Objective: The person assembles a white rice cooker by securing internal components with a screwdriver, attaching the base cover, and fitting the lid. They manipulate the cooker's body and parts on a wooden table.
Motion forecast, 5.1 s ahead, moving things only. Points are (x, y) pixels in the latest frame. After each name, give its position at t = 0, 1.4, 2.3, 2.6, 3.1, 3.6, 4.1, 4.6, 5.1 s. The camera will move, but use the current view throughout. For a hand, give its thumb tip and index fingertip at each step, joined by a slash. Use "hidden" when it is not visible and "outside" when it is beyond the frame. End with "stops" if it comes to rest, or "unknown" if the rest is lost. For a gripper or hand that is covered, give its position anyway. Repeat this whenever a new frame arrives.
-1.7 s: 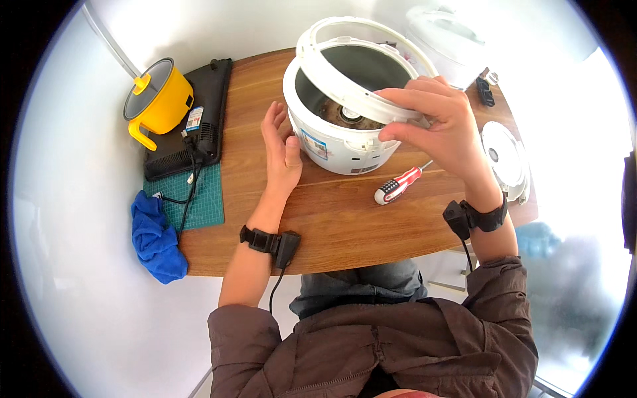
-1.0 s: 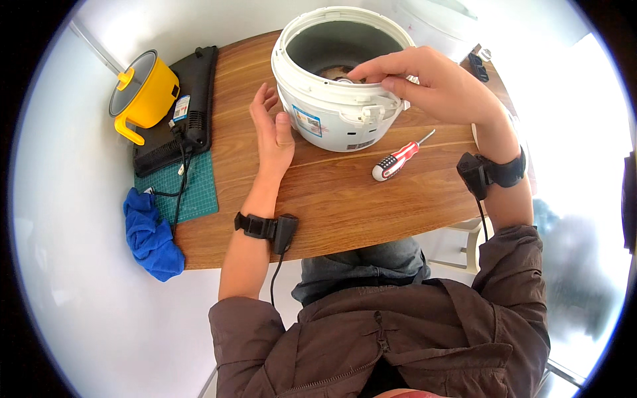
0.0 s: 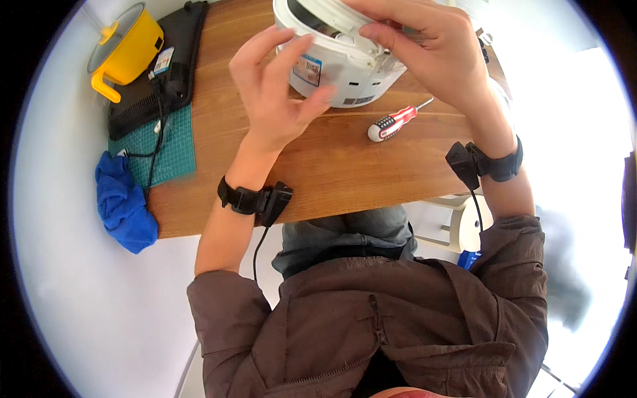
white plastic lid ring frame: (348, 14) (387, 37) (373, 27) (351, 12) (369, 23) (404, 33) (420, 38) (441, 41) (435, 43)
left hand: (337, 86)/(304, 36) (371, 73)/(365, 44) (378, 23)/(375, 14) (308, 5)/(329, 5) (333, 17)/(352, 14) (376, 17)/(388, 19) (386, 17)/(394, 18) (402, 23)/(410, 24) (391, 23)/(399, 24)
right hand: (373, 29)/(354, 3) (404, 64)/(387, 19) (418, 74)/(407, 35) (466, 65)/(490, 50) (407, 66)/(398, 56) (429, 75)/(456, 64) (426, 68)/(449, 57) (439, 73)/(450, 61) (433, 73)/(447, 60)

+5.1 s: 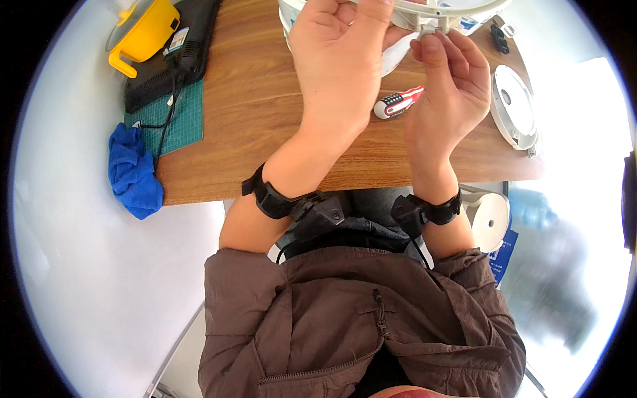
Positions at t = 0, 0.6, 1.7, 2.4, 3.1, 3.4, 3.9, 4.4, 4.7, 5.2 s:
white plastic lid ring frame: (430, 9) outside (395, 11) (372, 12) (359, 9) (354, 7) (372, 10) (364, 4) (368, 7) (384, 19)
left hand: outside outside outside outside outside outside (363, 13)/outside (355, 30)/(362, 3) (357, 27)/(364, 2) (363, 25)/(380, 9)
right hand: (432, 43)/(449, 32) (405, 41)/(441, 25) (419, 33)/(438, 19) (388, 41)/(414, 31) (381, 40)/(406, 27) (380, 38)/(404, 28) (382, 37)/(403, 27) (385, 34)/(406, 23) (383, 35)/(402, 29) (374, 38)/(396, 35)

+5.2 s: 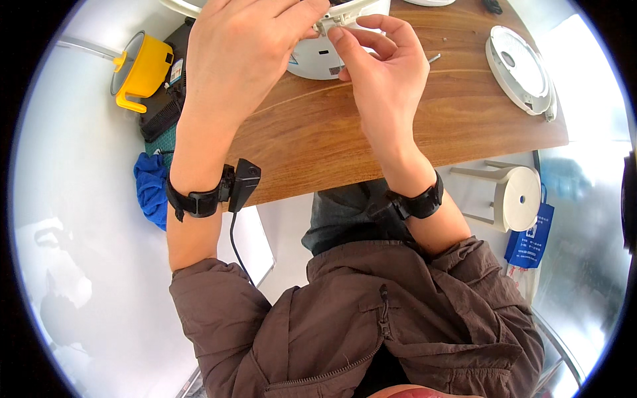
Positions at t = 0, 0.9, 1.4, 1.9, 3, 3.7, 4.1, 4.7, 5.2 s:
white plastic lid ring frame: (333, 11) (327, 24) (325, 24) (327, 21) hidden (302, 23) (308, 15) (310, 18) (312, 20)
left hand: (312, 25)/(321, 4) (309, 21)/(318, 3) (302, 21)/(309, 7) (318, 16)/(304, 21) (310, 13)/(304, 13) (277, 40)/(253, 29) (315, 34)/(296, 3) (320, 29)/(318, 11) (314, 24)/(308, 10)
right hand: (332, 32)/(359, 22) (370, 13)/outside (363, 13)/outside (354, 10)/(353, 4) outside outside outside outside outside

